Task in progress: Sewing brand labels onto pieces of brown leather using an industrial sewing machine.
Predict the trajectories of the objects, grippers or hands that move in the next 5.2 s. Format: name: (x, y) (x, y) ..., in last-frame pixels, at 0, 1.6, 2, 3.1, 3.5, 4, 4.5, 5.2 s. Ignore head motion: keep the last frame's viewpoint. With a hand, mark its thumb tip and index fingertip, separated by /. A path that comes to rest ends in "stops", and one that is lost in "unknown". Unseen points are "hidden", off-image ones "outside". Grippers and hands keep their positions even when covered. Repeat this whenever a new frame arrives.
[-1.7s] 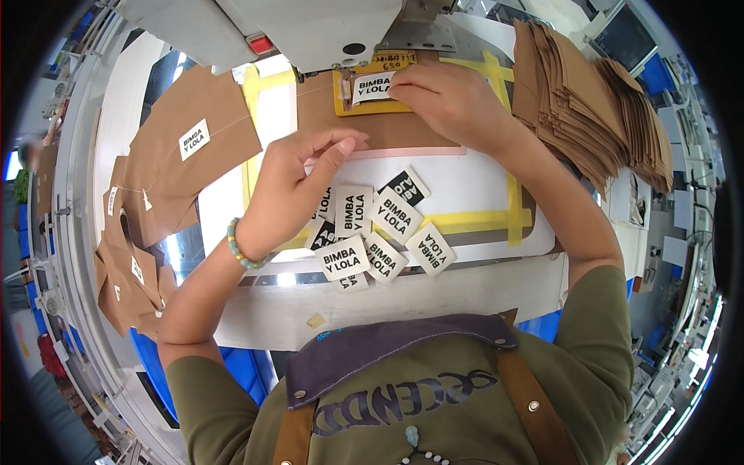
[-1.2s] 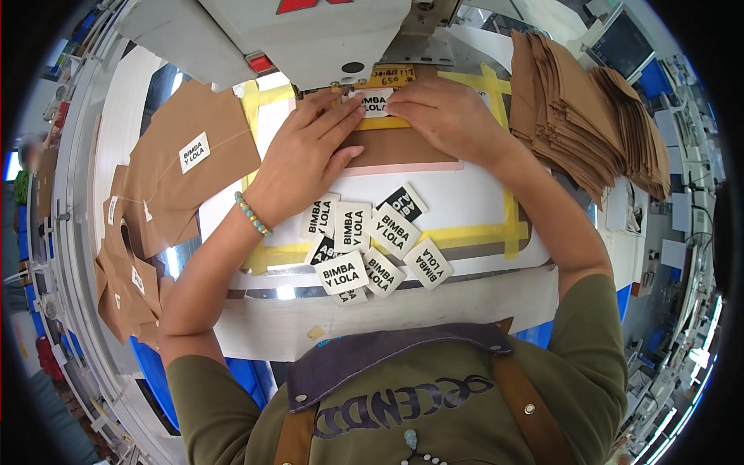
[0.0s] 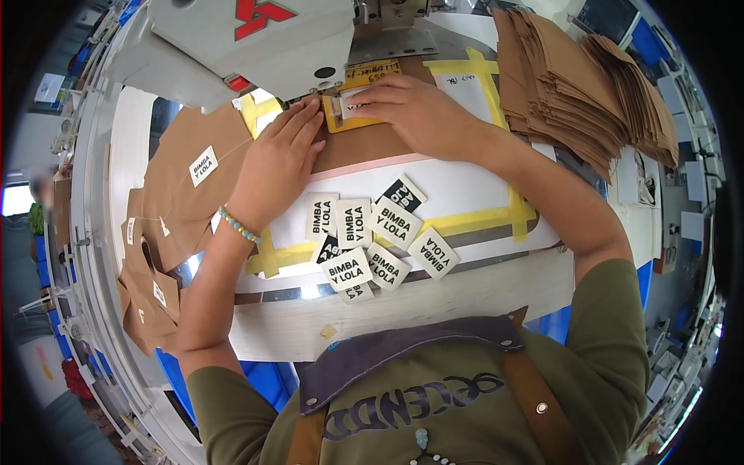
white BIMBA Y LOLA label: (355, 105) (356, 87) (335, 101) (332, 98) (324, 95) (324, 95) (361, 101) (242, 151)
brown leather piece: (363, 139) (363, 139) (355, 130) (345, 126) (334, 121) (329, 122) (361, 129) (243, 147)
left hand: (315, 143)/(320, 114) (305, 140)/(317, 109) (310, 135)/(323, 107) (320, 125)/(334, 104) (295, 124)/(294, 105) (280, 150)/(265, 118) (315, 145)/(303, 135) (223, 225)/(207, 190)
right hand: (395, 115)/(356, 111) (461, 60)/(448, 50) (454, 69)/(443, 61) (455, 76)/(439, 67) (449, 81)/(438, 74) (447, 84)/(435, 76) (450, 81)/(433, 72) (436, 244)/(402, 220)

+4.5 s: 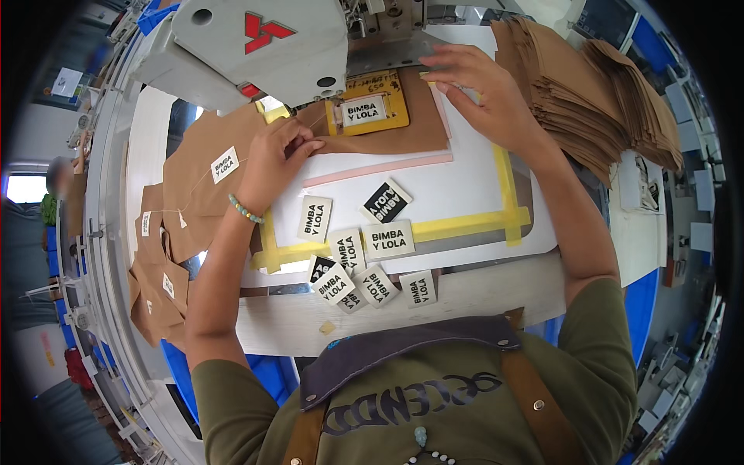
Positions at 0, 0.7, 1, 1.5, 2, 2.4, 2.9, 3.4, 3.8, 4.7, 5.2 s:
white BIMBA Y LOLA label: (363, 110) (248, 156) (244, 157) (244, 157) (244, 157) (245, 155) (236, 152) (228, 151) stops
brown leather piece: (363, 137) (249, 151) (245, 154) (245, 154) (245, 154) (249, 142) (233, 138) (229, 154) stops
brown leather piece: hidden hidden hidden hidden hidden hidden (560, 67) (558, 61) (558, 56) (556, 51) (502, 74)
white BIMBA Y LOLA label: (388, 239) (388, 239) (401, 236) (396, 225) (425, 199) (435, 202) stops
white BIMBA Y LOLA label: (332, 285) (332, 285) (345, 274) (369, 253) (389, 228) (415, 257) stops
black BIMBA Y LOLA label: (386, 202) (386, 202) (386, 202) (378, 204) (380, 206) (382, 200) (382, 200) (380, 203) (403, 231) stops
white BIMBA Y LOLA label: (345, 250) (345, 250) (355, 249) (359, 244) (364, 239) (368, 235) (368, 235) (367, 242) (384, 259) stops
white BIMBA Y LOLA label: (375, 285) (375, 285) (375, 285) (375, 285) (371, 279) (363, 272) stops
left hand: (318, 152)/(307, 142) (228, 225)/(215, 191) (368, 293)/(360, 207) (400, 271)/(386, 170) (404, 274)/(412, 197) (310, 177)/(307, 140) (252, 171)/(250, 137) (353, 225)/(374, 183) (373, 254)/(393, 208) (342, 228)/(364, 193) (383, 184)/(405, 140)
right hand: (446, 89)/(429, 80) (428, 250)/(394, 225) (433, 291)/(410, 283) (448, 197)/(426, 184) (550, 106)/(542, 73) (566, 96)/(569, 68) (565, 85)/(565, 70) (551, 78)/(557, 66) (560, 68)/(559, 66) (562, 66)/(570, 66) (463, 132)/(451, 125)

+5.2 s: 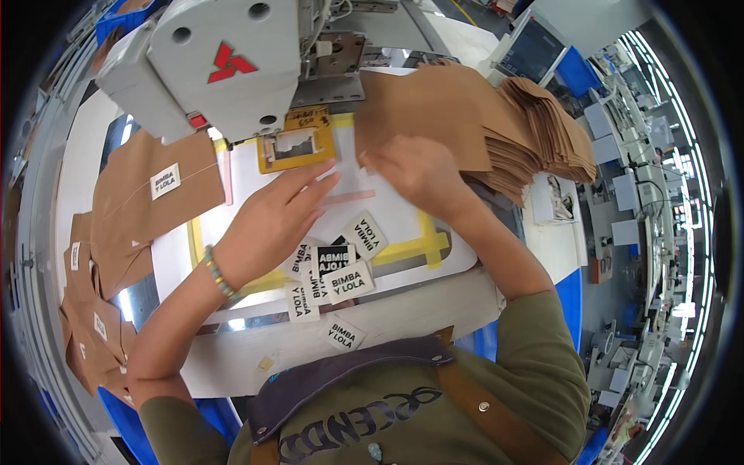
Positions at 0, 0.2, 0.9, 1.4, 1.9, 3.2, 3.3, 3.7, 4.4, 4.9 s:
brown leather piece: (421, 114) (369, 134) (295, 169) (291, 174) stops
white BIMBA Y LOLA label: (366, 235) (366, 235) (366, 235) (366, 235) (366, 235) (378, 193) (376, 180) (314, 206) (287, 145) (292, 149)
white BIMBA Y LOLA label: (343, 336) (343, 336) (343, 336) (343, 336) (343, 336) (340, 286) (340, 281) (323, 258) stops
left hand: (312, 217)/(333, 176) (319, 204)/(339, 169) (243, 239)/(257, 201) (229, 233)/(235, 193) (232, 239)/(244, 209) (326, 333)/(349, 318) (316, 300)/(339, 278) (299, 216)/(305, 199) (252, 181)/(258, 161) (276, 195)/(278, 157)
right hand: (383, 167)/(373, 160) (354, 207)/(340, 202) (370, 206)/(362, 164) (373, 216)/(355, 176) (376, 215)/(358, 182) (377, 177)/(366, 164) (371, 167)/(363, 157) (313, 199)/(305, 186) (316, 160)/(310, 152) (320, 166)/(311, 156)

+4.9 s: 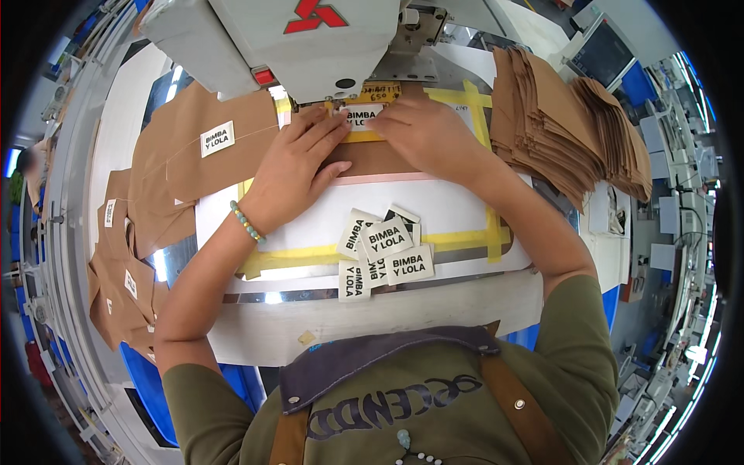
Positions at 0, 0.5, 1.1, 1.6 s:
left hand: (339, 164)/(345, 125) (331, 157)/(335, 128) (313, 156)/(318, 124) (306, 158)/(316, 124)
right hand: (390, 139)/(381, 127) (386, 138)/(364, 125) (384, 134)/(352, 126) (380, 128)/(352, 120)

